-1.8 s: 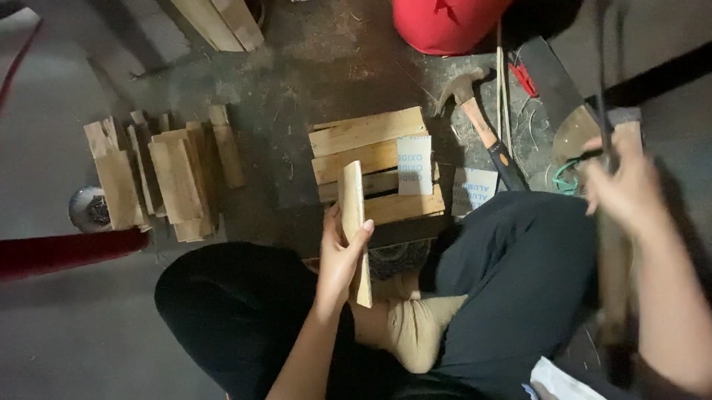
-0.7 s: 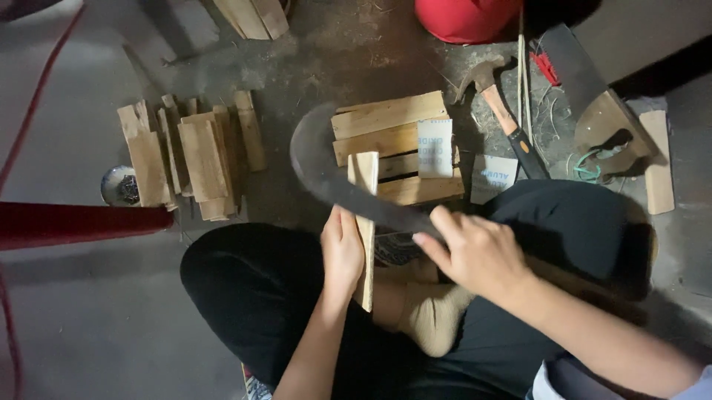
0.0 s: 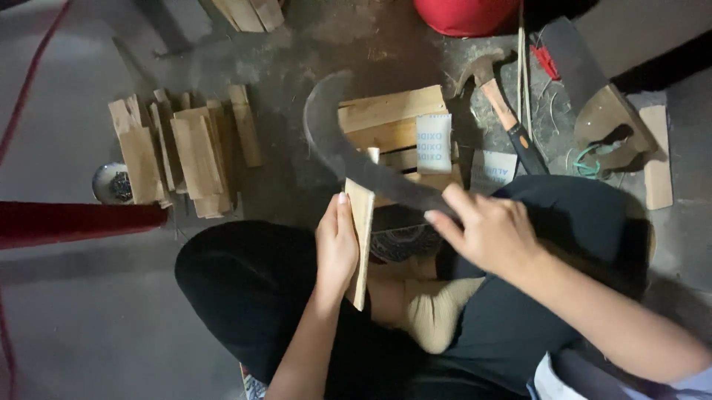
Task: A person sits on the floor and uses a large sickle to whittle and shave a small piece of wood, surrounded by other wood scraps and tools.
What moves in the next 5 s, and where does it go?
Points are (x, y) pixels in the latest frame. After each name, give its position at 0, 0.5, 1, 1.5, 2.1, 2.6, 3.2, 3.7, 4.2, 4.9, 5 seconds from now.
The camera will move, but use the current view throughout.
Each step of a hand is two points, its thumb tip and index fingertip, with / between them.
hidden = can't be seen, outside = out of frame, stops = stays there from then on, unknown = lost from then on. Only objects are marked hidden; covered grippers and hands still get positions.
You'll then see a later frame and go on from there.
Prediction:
large sickle with wooden handle: (439, 203) (452, 192) (446, 194) (441, 212) (445, 208) (455, 205) (446, 216) (482, 167) (440, 224) (450, 194) (437, 218)
left hand: (343, 198)/(365, 209) (354, 206)/(365, 203) (346, 208)/(363, 217) (343, 204)/(359, 209) (346, 202)/(360, 221) (350, 203)/(362, 203) (349, 202)/(359, 198) (348, 204)/(364, 214) (343, 207)/(352, 194) (341, 211)/(358, 215) (342, 212)/(360, 212)
right hand: (432, 219)/(454, 204) (443, 206)/(467, 192) (440, 212)/(468, 204) (435, 223)/(459, 211) (438, 224)/(464, 219) (446, 221)/(471, 210) (437, 231)/(464, 225) (478, 177)/(495, 174) (427, 239)/(451, 222) (435, 211)/(467, 197) (435, 225)/(464, 201)

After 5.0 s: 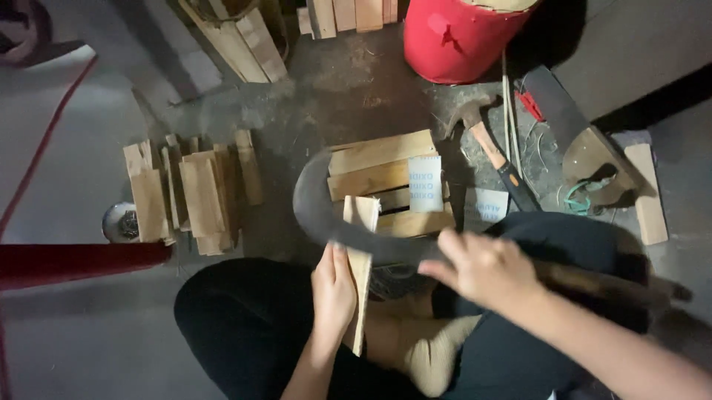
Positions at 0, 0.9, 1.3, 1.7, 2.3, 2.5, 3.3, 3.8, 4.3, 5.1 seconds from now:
pale wooden slat: (360, 269) (357, 256) (357, 243) (361, 239) (372, 238) (374, 238) (370, 244) (376, 245) (379, 251) (391, 254)
large sickle with wooden handle: (428, 251) (558, 137) (534, 144) (518, 155) stops
left hand: (338, 246)/(355, 245) (341, 237)/(356, 231) (363, 241)/(353, 232) (387, 235)/(353, 229) (395, 242)/(358, 234) (397, 246)/(360, 234) (395, 251)/(355, 244) (401, 253)/(363, 243) (401, 253)/(367, 247) (412, 269)/(377, 251)
right hand: (428, 257)/(455, 234) (540, 133)/(568, 132) (524, 145)/(547, 139) (442, 179)/(445, 181) (391, 211)/(396, 213) (399, 209)/(399, 221) (435, 205)/(439, 195) (396, 220)/(401, 235) (401, 204)/(402, 203) (422, 202)/(424, 217)

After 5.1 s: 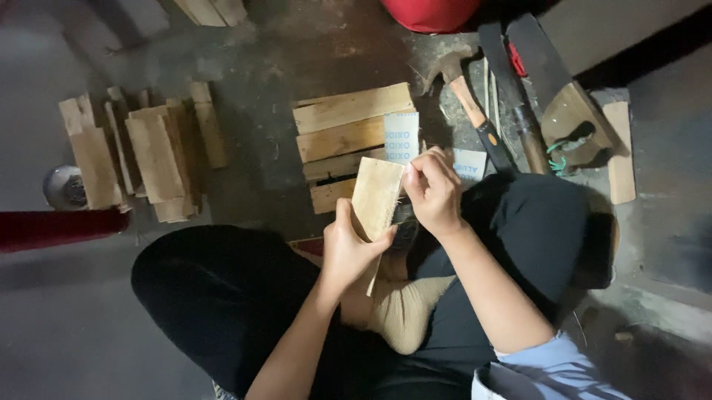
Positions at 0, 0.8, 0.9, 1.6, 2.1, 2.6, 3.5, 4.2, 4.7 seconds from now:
pale wooden slat: (375, 217) (303, 204) (298, 205) (223, 238) (315, 230) (322, 223) (306, 217) (317, 234) (314, 245)
large sickle with wooden handle: (524, 117) (524, 117) (524, 117) (524, 117) (524, 117) (562, 106) (354, 284) (380, 259) (392, 254)
sandpaper piece with blue print: (402, 138) (422, 129) (450, 117) (225, 161) (195, 165) stops
left hand: (397, 232)/(360, 213) (320, 193)/(300, 198) (310, 191)/(293, 198) (238, 233)/(217, 225) (316, 218)/(328, 215) (344, 227)/(332, 193) (318, 237)/(286, 184) (317, 260)/(295, 205) (317, 272)/(295, 214)
right hand: (410, 161)/(412, 177) (440, 140)/(443, 138) (469, 131)/(464, 138) (277, 162)/(284, 149) (510, 145)/(532, 122) (561, 118)/(565, 113) (368, 248)/(386, 232) (384, 246)/(410, 225) (388, 249)/(421, 225)

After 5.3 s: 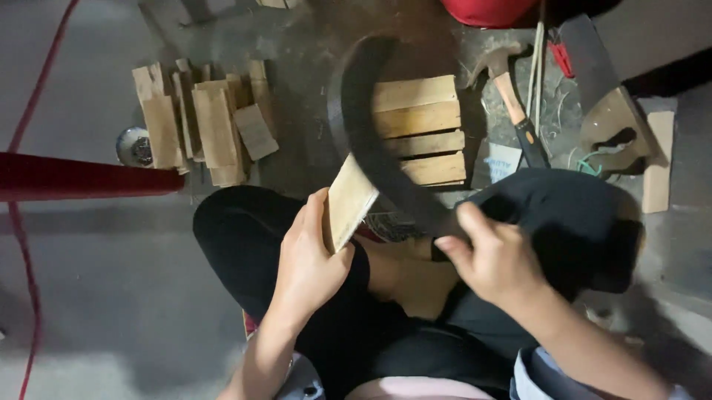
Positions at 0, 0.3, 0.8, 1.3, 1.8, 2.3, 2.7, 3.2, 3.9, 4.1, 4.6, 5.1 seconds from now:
pale wooden slat: (345, 217) (349, 232) (334, 263) (360, 214) (377, 205) (387, 184) (386, 187) (382, 199) (396, 212) (395, 215) (364, 222) (356, 218)
large sickle with wooden handle: (447, 224) (437, 229) (455, 224) (561, 167) (600, 92) (575, 88) (567, 91) (567, 91) (567, 91) (567, 91) (561, 102) (590, 90)
left hand: (343, 246)/(331, 190) (344, 260)/(340, 190) (318, 299)/(333, 237) (355, 249)/(348, 196) (408, 219)/(379, 178) (423, 199)/(365, 155) (412, 209)/(360, 155) (405, 219)/(356, 167) (419, 233)/(377, 184) (419, 236)/(382, 187) (377, 223)/(376, 196) (369, 216)/(365, 176)
right hand: (443, 246)/(458, 218) (413, 244)/(437, 217) (442, 237)/(479, 213) (550, 171)/(570, 176) (588, 90)/(617, 75) (552, 94)/(576, 86) (399, 181)/(407, 171) (518, 111)/(510, 120) (418, 154)/(434, 165) (447, 138)/(455, 146) (556, 123)/(580, 107) (579, 110)/(610, 90)

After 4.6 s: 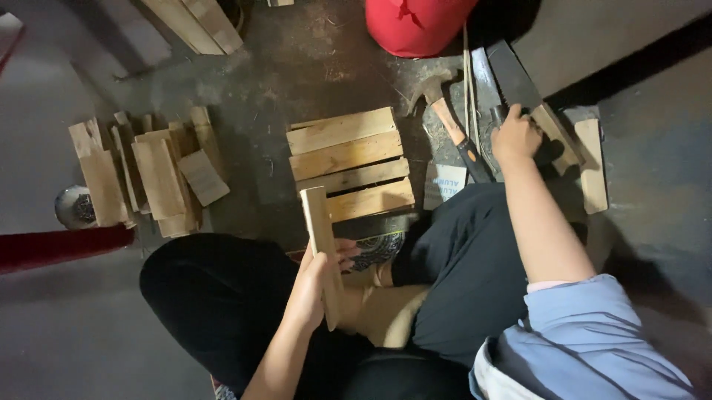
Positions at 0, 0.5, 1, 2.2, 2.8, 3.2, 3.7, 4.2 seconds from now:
pale wooden slat: (323, 253) (313, 251) (298, 230) (289, 234) (302, 233) (310, 235) (313, 246) (286, 288)
large sickle with wooden handle: (497, 112) (519, 100) (539, 170) (339, 248) (371, 245) (374, 237) (378, 241) (521, 174)
left hand: (335, 254)/(333, 225) (325, 249)/(318, 208) (311, 247)/(292, 213) (299, 246)/(277, 221) (314, 245)/(298, 212) (315, 249)/(301, 215) (319, 264)/(291, 213) (288, 317)/(276, 272)
right hand: (498, 131)/(515, 114) (514, 118)/(537, 98) (522, 181)/(522, 178) (346, 250)/(327, 218) (369, 257)/(369, 225) (366, 248)/(387, 227) (370, 255)/(395, 227) (517, 182)/(532, 175)

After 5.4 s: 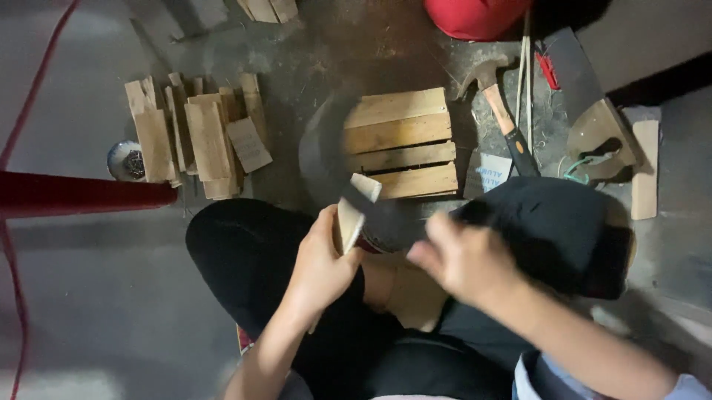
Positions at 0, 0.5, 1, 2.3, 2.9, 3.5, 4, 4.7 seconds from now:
pale wooden slat: (349, 227) (348, 221) (351, 224) (346, 206) (381, 213) (368, 193) (365, 209) (357, 226)
large sickle with wooden handle: (423, 233) (453, 185) (419, 233) (430, 182) (433, 177) (447, 201) (429, 219) (428, 197)
left hand: (359, 251)/(344, 209) (352, 249)/(328, 199) (356, 246)/(331, 194) (367, 225)/(313, 174) (398, 246)/(353, 179) (377, 212)/(349, 166) (380, 226)/(342, 174) (372, 229)/(343, 188)
right hand: (412, 256)/(437, 230) (438, 190)/(459, 193) (406, 248)/(425, 226) (403, 191)/(419, 174) (415, 172)/(417, 180) (444, 213)/(450, 198) (413, 228)/(440, 220) (408, 200)/(445, 196)

